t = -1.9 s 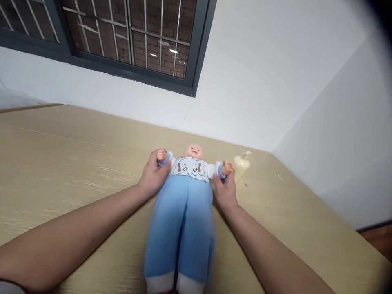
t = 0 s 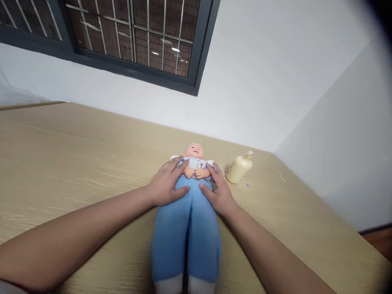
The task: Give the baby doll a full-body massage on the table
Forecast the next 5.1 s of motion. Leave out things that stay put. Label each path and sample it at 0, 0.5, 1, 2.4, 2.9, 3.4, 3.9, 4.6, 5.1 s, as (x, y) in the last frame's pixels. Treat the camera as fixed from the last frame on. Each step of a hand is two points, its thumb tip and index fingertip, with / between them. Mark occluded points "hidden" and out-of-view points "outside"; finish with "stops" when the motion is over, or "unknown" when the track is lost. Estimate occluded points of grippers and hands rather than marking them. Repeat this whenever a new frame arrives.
left hand: (188, 188)/(188, 161) (166, 154)/(166, 152) (179, 168)/(178, 157) (174, 162)/(171, 154) (184, 174)/(184, 158) (167, 153)/(166, 154) (181, 170)/(179, 156) (179, 165)/(179, 157) (176, 162)/(175, 157)
right hand: (201, 185)/(208, 164) (221, 171)/(230, 164) (211, 177)/(221, 162) (212, 177)/(220, 162) (205, 183)/(207, 166) unknown

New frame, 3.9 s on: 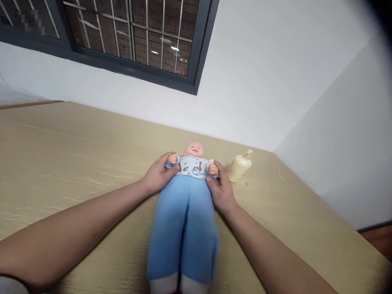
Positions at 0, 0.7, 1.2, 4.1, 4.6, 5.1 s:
left hand: (180, 168)/(178, 155) (178, 164)/(178, 156) (175, 161)/(174, 156) (170, 156)/(168, 158) (164, 153)/(162, 155) (151, 157)/(151, 157)
right hand: (208, 178)/(215, 162) (217, 172)/(222, 161) unknown

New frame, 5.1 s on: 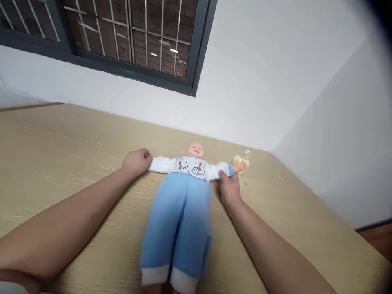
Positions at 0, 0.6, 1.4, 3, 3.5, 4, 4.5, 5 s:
baby doll in blue and white outfit: (186, 188) (199, 188) stops
left hand: (151, 158)/(150, 157) (176, 199)/(197, 183) (183, 187)/(195, 177) (185, 190)/(190, 184) (185, 212)/(198, 190) (191, 182)/(194, 183) (189, 197)/(196, 186) (189, 203)/(200, 189)

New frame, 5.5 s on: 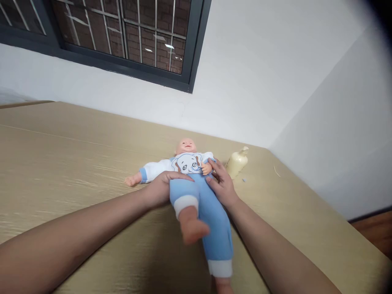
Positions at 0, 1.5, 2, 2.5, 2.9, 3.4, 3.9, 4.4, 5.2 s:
left hand: (188, 190)/(194, 183) (188, 191)/(195, 185) (186, 208)/(199, 192) (187, 191)/(194, 182) (188, 192)/(194, 185) (184, 208)/(199, 191) (188, 190)/(195, 182) (186, 200)/(195, 187) unknown
right hand: (207, 177)/(209, 160) (208, 174)/(211, 158) (216, 168)/(222, 159) (205, 177)/(208, 159) (205, 176)/(211, 158) (224, 166)/(219, 163) (207, 175)/(209, 160) (213, 171)/(220, 157) (210, 172)/(215, 157)

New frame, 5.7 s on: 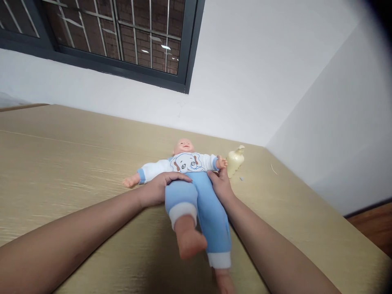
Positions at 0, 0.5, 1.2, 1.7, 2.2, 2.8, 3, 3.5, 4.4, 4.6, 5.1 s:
left hand: (184, 194)/(193, 183) (185, 205)/(197, 189) (187, 185)/(192, 186) (184, 201)/(193, 187) (184, 201)/(194, 188) (185, 203)/(195, 188) (185, 203)/(195, 188) (185, 203)/(195, 187) (186, 193)/(195, 186) (185, 196)/(194, 186) (184, 204)/(195, 188)
right hand: (208, 170)/(218, 156) (213, 168)/(215, 162) (208, 171)/(210, 158) (210, 170)/(217, 159) (211, 170)/(214, 162) (210, 170)/(212, 161) (210, 170)/(212, 161) (210, 171)/(212, 163) (206, 172)/(212, 157) (208, 171)/(215, 157) (211, 169)/(214, 161)

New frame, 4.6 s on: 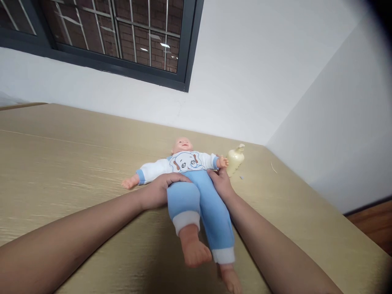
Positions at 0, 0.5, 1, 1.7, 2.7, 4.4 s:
left hand: (186, 195)/(194, 185) (184, 203)/(195, 187) unknown

